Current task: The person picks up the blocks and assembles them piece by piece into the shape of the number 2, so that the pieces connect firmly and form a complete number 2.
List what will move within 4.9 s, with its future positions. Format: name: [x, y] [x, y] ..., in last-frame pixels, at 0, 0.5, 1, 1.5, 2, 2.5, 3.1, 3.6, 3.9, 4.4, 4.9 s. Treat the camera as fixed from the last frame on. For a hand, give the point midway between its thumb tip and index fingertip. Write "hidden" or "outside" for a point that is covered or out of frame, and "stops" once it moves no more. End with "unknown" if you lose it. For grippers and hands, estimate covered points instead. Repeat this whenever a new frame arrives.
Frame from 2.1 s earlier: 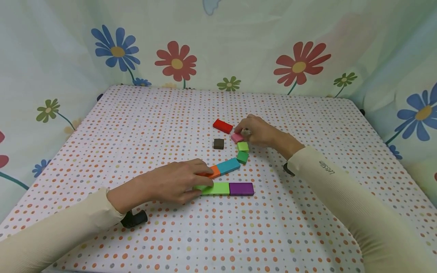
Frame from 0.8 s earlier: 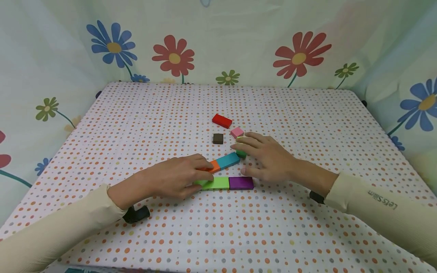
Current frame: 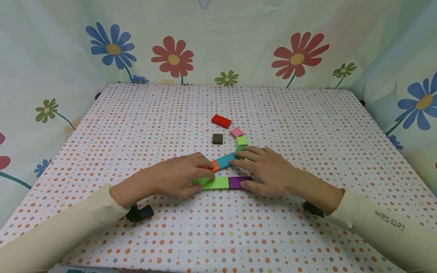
left hand: [217, 183] [224, 172] [225, 151] [229, 132] [226, 125] [227, 123] [232, 122] stops

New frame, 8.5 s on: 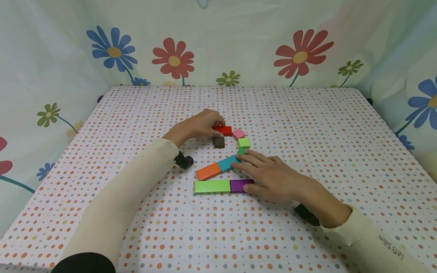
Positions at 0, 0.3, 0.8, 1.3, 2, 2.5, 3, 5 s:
dark brown cube block: [218, 143] [218, 143] [218, 143] [218, 143] [218, 143] [220, 142] [220, 143] [213, 133]
left hand: [233, 132] [233, 132] [235, 129] [231, 129] [229, 144] [228, 144] [228, 144] [222, 136]

